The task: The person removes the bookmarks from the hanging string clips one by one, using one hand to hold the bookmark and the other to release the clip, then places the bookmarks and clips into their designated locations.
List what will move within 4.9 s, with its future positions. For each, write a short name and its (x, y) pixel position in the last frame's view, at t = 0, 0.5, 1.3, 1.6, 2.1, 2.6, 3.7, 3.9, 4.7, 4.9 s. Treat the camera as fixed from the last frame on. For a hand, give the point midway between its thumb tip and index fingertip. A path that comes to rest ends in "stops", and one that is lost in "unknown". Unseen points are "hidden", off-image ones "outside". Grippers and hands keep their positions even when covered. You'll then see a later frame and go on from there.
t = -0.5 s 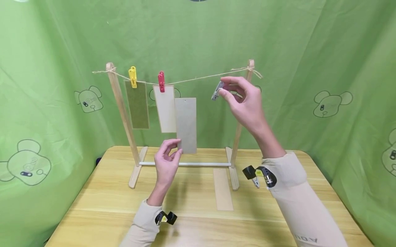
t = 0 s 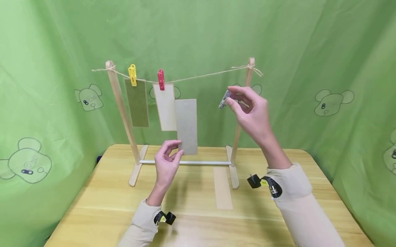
grey bookmark: (187, 127) (189, 131) (191, 136) (191, 138) (190, 143) (190, 147) (195, 159) (197, 162) (199, 173) (200, 175)
grey clothespin: (225, 99) (233, 108) (241, 122) (244, 128) (247, 137) (250, 145) (261, 157) (262, 158) (266, 163) (268, 164)
left hand: (191, 147) (194, 150) (196, 154) (196, 156) (194, 160) (195, 163) (199, 173) (200, 176) (203, 185) (204, 187)
right hand: (237, 97) (244, 105) (252, 120) (255, 125) (258, 135) (262, 142) (271, 153) (272, 153) (276, 157) (277, 158)

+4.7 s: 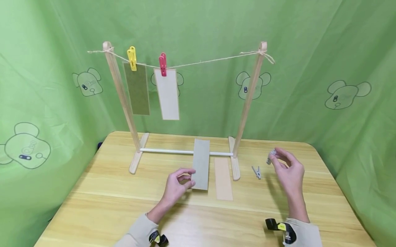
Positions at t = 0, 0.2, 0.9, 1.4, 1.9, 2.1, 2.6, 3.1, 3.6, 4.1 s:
grey bookmark: (201, 165) (202, 167) (203, 173) (205, 176) (207, 177) (207, 178) (208, 178) stops
grey clothespin: (271, 157) (272, 158) (273, 164) (274, 167) (271, 172) (269, 174) stops
left hand: (205, 177) (206, 180) (207, 184) (210, 186) (211, 187) (211, 188) (212, 186) (212, 186) (211, 183) (209, 178)
right hand: (282, 152) (282, 153) (282, 157) (283, 160) (280, 164) (278, 167) (278, 168) (279, 169) (281, 168) (281, 163)

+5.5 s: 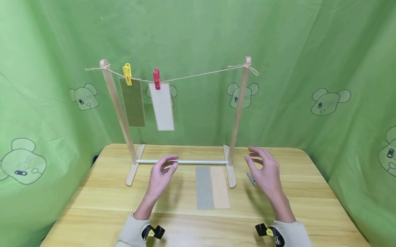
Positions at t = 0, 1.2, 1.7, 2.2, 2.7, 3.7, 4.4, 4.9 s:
left hand: (188, 160) (168, 142) (165, 134) (166, 127) (169, 124) (166, 127) stops
right hand: (257, 152) (236, 139) (229, 133) (223, 129) (216, 121) (192, 95) (183, 74) (168, 68)

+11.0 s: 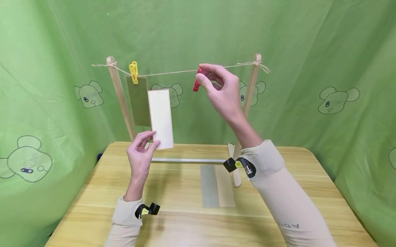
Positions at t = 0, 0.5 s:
red clothespin: (198, 80) (212, 91)
right hand: (208, 73) (223, 85)

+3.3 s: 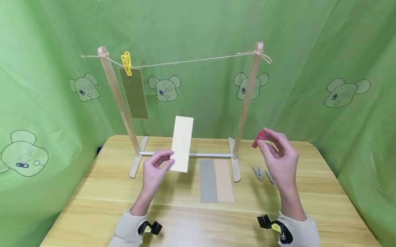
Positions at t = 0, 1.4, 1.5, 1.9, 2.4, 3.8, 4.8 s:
white bookmark: (181, 144) (185, 160) (185, 161) (187, 167) (187, 173) (188, 180) (189, 181)
red clothespin: (259, 138) (268, 145) (269, 146) (274, 149) (280, 153) (284, 169) (282, 176)
left hand: (184, 157) (189, 171) (189, 172) (191, 176) (190, 181) (193, 188) (194, 189)
right hand: (270, 137) (277, 142) (278, 142) (284, 144) (289, 147) (292, 162) (291, 170)

